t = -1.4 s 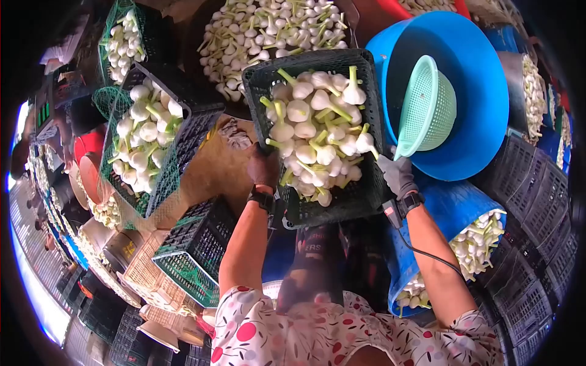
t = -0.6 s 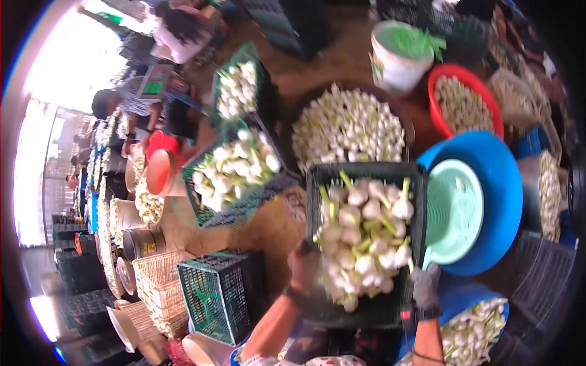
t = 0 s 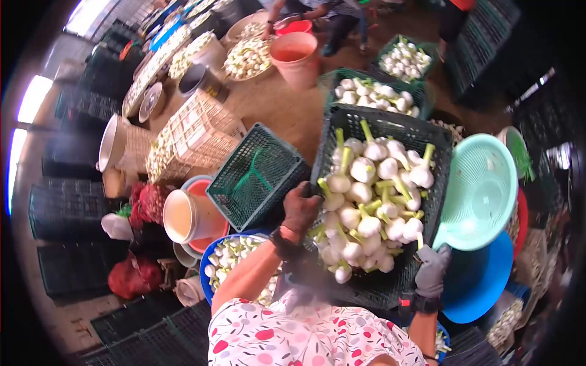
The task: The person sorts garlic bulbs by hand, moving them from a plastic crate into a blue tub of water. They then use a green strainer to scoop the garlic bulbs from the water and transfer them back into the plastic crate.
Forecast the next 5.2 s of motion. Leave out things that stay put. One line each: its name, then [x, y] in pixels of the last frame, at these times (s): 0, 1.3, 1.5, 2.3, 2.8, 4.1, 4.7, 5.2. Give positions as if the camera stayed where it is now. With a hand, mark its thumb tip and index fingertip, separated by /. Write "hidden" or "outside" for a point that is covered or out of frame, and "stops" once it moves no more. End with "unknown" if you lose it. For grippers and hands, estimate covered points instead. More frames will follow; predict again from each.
dark green plastic crate of garlic: [377, 203] [233, 182] [232, 176] [231, 171] stops
mint green strainer: [476, 192] [371, 124] [410, 174] [414, 195] [412, 182] [392, 168] [413, 196] [456, 252]
left hand: [320, 197]/[317, 192] [193, 197]/[181, 196] [218, 194]/[207, 188] [241, 192]/[243, 187] [218, 158]/[215, 157] [224, 199]/[217, 194] [245, 184]/[239, 187] [243, 169]/[235, 178]
right hand: [424, 247]/[426, 253] [368, 167]/[368, 172] [399, 212]/[400, 219] [399, 237]/[399, 249] [398, 227]/[399, 240] [382, 212]/[385, 224] [392, 234]/[392, 246] [423, 273]/[419, 281]

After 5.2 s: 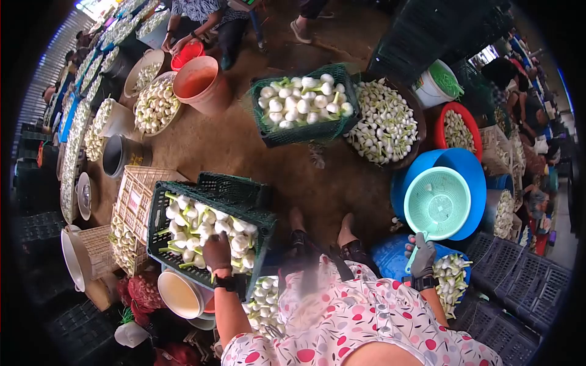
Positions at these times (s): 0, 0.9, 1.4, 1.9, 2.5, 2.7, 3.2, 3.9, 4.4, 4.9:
mint green strainer: [437, 203] [415, 98] [365, 74] [376, 80] [453, 98] [450, 104] [367, 61] [320, 58] [325, 66] [367, 82]
black crate of garlic with green net lining: [305, 105] [305, 105] [302, 106] [310, 96] [386, 89] [382, 86] [328, 37] [307, 46] stops
left hand: [225, 231]/[221, 241] [236, 118]/[239, 123] [257, 109]/[254, 113] [262, 78]/[264, 86] [349, 52]/[347, 65] [352, 47]/[347, 58] [332, 4]/[326, 9] [320, 20]/[315, 24] [316, 11]/[316, 9] [309, 53]/[312, 54]
right hand: [420, 231]/[419, 238] [403, 114]/[404, 119] [353, 86]/[355, 91] [363, 91]/[363, 95] [441, 100]/[434, 103] [438, 104]/[431, 106] [350, 58]/[347, 58] [304, 48]/[307, 57] [311, 61]/[308, 64] [342, 85]/[339, 89]

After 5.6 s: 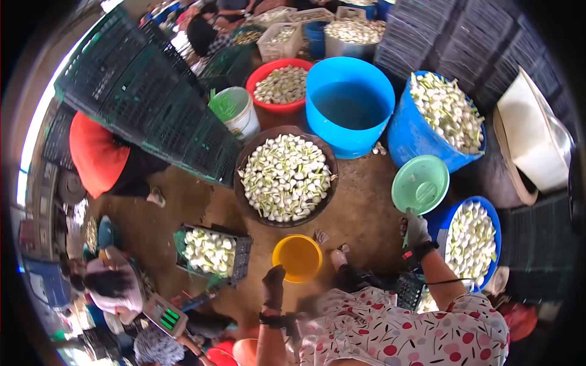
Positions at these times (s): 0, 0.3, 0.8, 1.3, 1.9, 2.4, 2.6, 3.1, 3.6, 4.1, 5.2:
mint green strainer: [420, 185] [435, 200] [375, 130] [423, 124] [474, 251] [453, 254] [453, 253] [481, 245] [484, 222] [478, 192] [305, 144]
scoop of garlic bulbs: hidden hidden hidden hidden hidden hidden hidden [456, 260] [467, 242] [466, 207] [304, 155]
left hand: [281, 272]/[281, 267] [279, 280]/[280, 277] [348, 179]/[351, 178] [415, 135]/[419, 145] [482, 182]/[479, 186] [464, 219]/[457, 216] [464, 224]/[456, 226] [473, 243]/[467, 242] [490, 223]/[485, 219] [482, 189]/[477, 184] [304, 136]/[291, 142]
right hand: [408, 209]/[407, 214] [420, 219]/[417, 224] [389, 157]/[380, 170] [425, 141]/[419, 146] [461, 246]/[461, 246] [441, 249]/[438, 250] [444, 246]/[441, 247] [473, 239]/[472, 237] [473, 230]/[470, 226] [469, 208]/[465, 207] [337, 160]/[344, 158]

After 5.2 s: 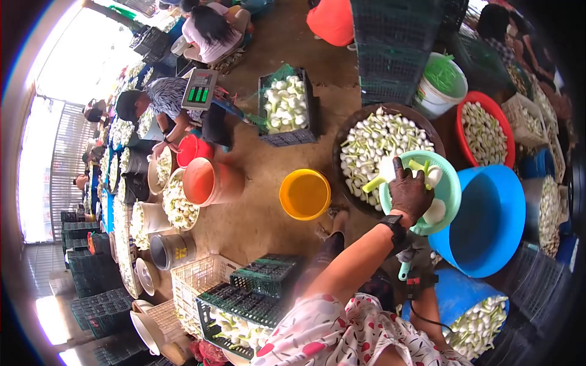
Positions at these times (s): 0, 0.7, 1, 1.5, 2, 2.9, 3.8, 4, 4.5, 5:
mint green strainer: [421, 192] [396, 130] [412, 121] [363, 106] [287, 76] [289, 83] [346, 134] [343, 133] [342, 129] [367, 133]
scoop of garlic bulbs: [412, 186] [387, 132] [407, 134] [371, 122] [302, 85] [289, 104] [282, 106] [282, 106] hidden hidden
left hand: [430, 189]/[421, 173] [413, 136]/[416, 116] [393, 113]/[391, 96] [283, 96]/[265, 96] [301, 108]/[298, 102] [315, 109]/[316, 108] [277, 131]/[273, 133] [273, 135]/[275, 137] [255, 128]/[258, 129] [316, 151]/[322, 157]
right hand: [406, 234]/[410, 243] [385, 172]/[386, 178] [404, 159]/[399, 164] [353, 137]/[355, 149] [284, 99]/[288, 104] [297, 100]/[302, 100] [330, 160]/[333, 160] [326, 160]/[329, 160] [329, 162]/[332, 162] [351, 161]/[353, 166]

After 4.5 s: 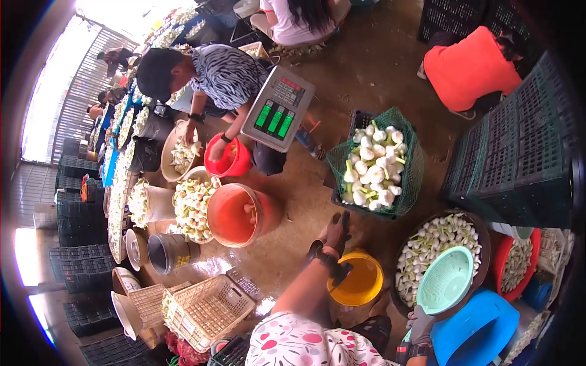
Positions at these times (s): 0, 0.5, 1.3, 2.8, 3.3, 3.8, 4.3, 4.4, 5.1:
mint green strainer: [445, 280] [462, 295] [465, 341] outside outside outside outside outside outside
left hand: [348, 216]/[347, 214] [411, 295]/[408, 291] [432, 361]/[437, 351] outside outside outside outside outside outside
right hand: [416, 308]/[419, 311] [435, 316]/[432, 321] outside outside outside outside outside outside outside/[221, 365]

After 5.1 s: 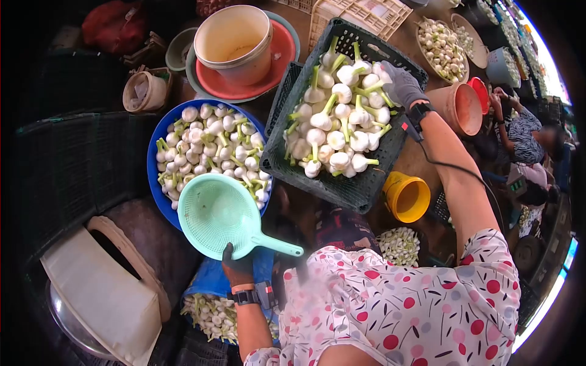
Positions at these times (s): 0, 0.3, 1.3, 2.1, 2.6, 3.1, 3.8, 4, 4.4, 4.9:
dark green plastic crate of garlic: [343, 114] [343, 115] [331, 120] [331, 120] [331, 120] hidden hidden hidden hidden hidden
mint green strainer: [220, 217] [233, 202] [205, 256] [189, 302] [192, 296] [194, 309] [191, 318] [210, 323] [222, 322] [222, 322]
left hand: [248, 246]/[240, 241] [249, 239]/[246, 226] [210, 305]/[209, 302] [220, 308]/[211, 306] [234, 298]/[233, 295] [217, 321]/[215, 324] [218, 312]/[219, 312] [224, 329]/[223, 328] [249, 335]/[248, 337] [247, 330]/[243, 333]
right hand: [385, 83]/[384, 64] [381, 133]/[381, 121] [247, 294]/[252, 294] [220, 321]/[224, 321] [222, 313]/[224, 312] [223, 323]/[225, 321] [221, 331]/[222, 329] [226, 338]/[229, 335] [207, 350]/[202, 349] [222, 317]/[221, 315]

